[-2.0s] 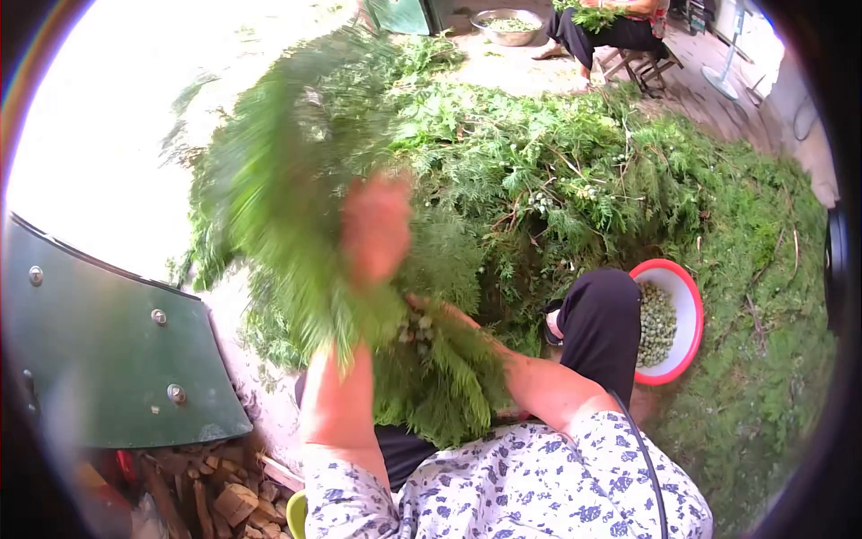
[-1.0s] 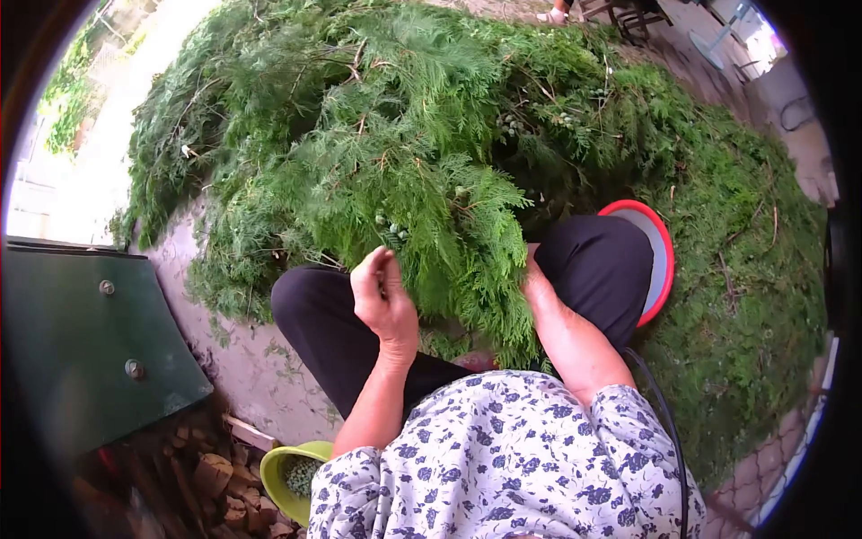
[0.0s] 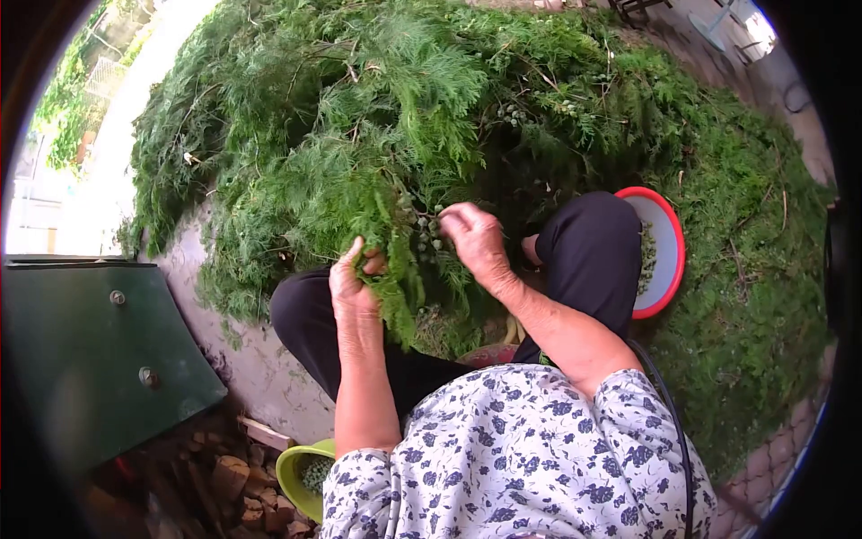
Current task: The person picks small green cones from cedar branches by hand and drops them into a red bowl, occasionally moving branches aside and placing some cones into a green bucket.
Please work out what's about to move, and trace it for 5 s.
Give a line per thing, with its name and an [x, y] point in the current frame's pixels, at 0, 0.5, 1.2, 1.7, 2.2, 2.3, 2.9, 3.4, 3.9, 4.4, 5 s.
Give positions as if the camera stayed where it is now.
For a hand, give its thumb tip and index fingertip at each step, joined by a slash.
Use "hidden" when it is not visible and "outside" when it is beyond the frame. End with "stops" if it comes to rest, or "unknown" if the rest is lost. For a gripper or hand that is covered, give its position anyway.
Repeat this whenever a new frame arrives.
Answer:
handful of small green cones: hidden hidden hidden hidden hidden hidden hidden [423, 211] [421, 219] [420, 210] [442, 214]
left hand: [355, 236]/[360, 242] [423, 228]/[413, 204] [396, 213]/[384, 211] [410, 202]/[414, 204] [397, 209]/[399, 209] [396, 210]/[400, 210] [394, 209]/[403, 208] [390, 209]/[404, 209] [377, 208]/[399, 212] [376, 207]/[397, 211] [405, 199]/[416, 199]
right hand: [447, 220]/[448, 216] [438, 265]/[441, 254] [431, 221]/[436, 209] [416, 224]/[416, 215] [468, 194]/[467, 192] [455, 206]/[452, 204] [416, 193]/[417, 199] [422, 195]/[418, 202] [405, 185]/[406, 199] [406, 193]/[407, 189] [437, 198]/[434, 190]

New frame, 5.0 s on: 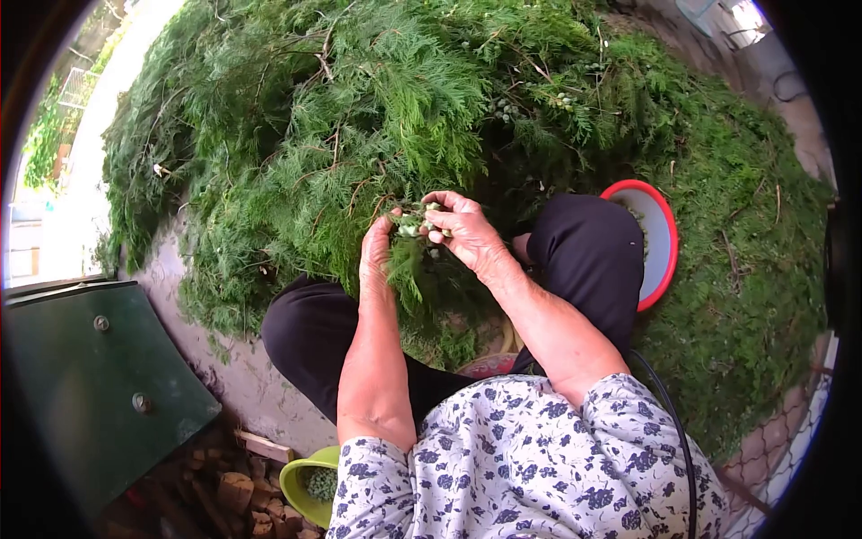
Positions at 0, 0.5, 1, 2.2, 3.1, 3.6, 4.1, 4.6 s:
handful of small green cones: [435, 229] [451, 227] [434, 229] [447, 231] [451, 230] [418, 226] [457, 229] [433, 225]
left hand: [392, 210]/[404, 209] [403, 209]/[417, 215] [413, 219]/[413, 217] [397, 214]/[410, 210] [387, 219]/[408, 219] [401, 223]/[406, 224] stops
right hand: [429, 212]/[426, 202] [448, 207]/[438, 200] [425, 215]/[416, 207] [441, 216]/[430, 208] [444, 206]/[441, 206] [410, 235]/[404, 219] [451, 208]/[445, 205] [416, 235]/[416, 216]

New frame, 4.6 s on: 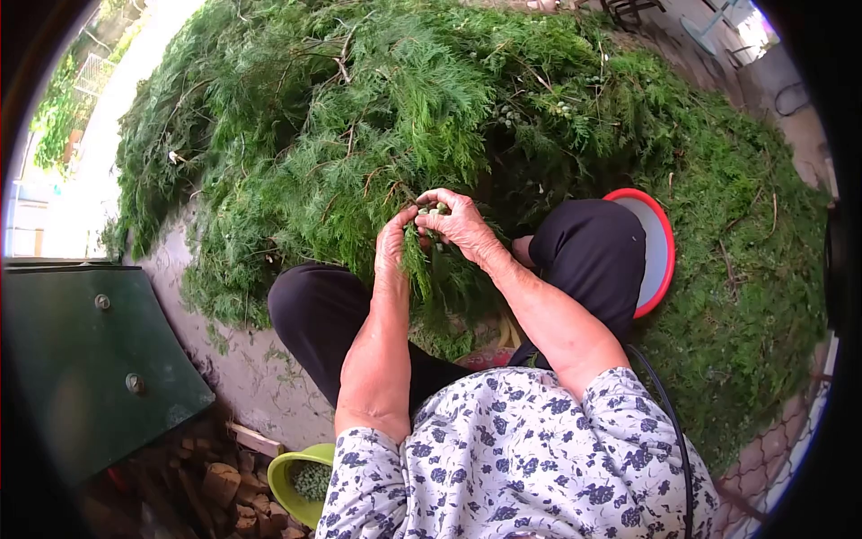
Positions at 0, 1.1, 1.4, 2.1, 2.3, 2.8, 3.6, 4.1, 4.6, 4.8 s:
handful of small green cones: [436, 212] [595, 167] [674, 227] hidden hidden hidden hidden hidden hidden hidden
left hand: [410, 207]/[417, 209] [423, 218]/[418, 218] [422, 218]/[427, 218] [427, 215]/[430, 214] [427, 214]/[429, 212] [416, 217]/[418, 215] [367, 209]/[390, 212] [397, 239]/[403, 235] [420, 259]/[418, 245] [385, 243]/[378, 237]
right hand: [420, 219]/[420, 204] [600, 145]/[596, 146] [692, 215]/[681, 213] [680, 206]/[682, 198] [490, 196]/[494, 181] [462, 187]/[459, 184] [455, 246]/[465, 237] [452, 226]/[459, 225] [461, 201]/[466, 201] [469, 188]/[476, 185]

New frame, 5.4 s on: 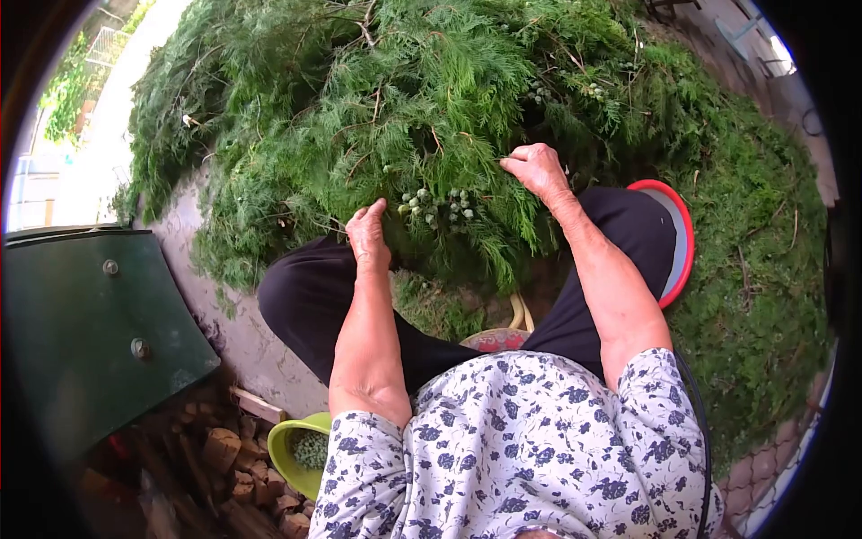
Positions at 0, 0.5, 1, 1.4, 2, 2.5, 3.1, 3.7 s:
left hand: [382, 199]/[377, 203] [339, 193]/[340, 198] [402, 194]/[404, 187] [386, 177]/[383, 171] [396, 188]/[386, 187] [446, 213]/[439, 201] [478, 235]/[454, 228] [506, 234]/[509, 225]

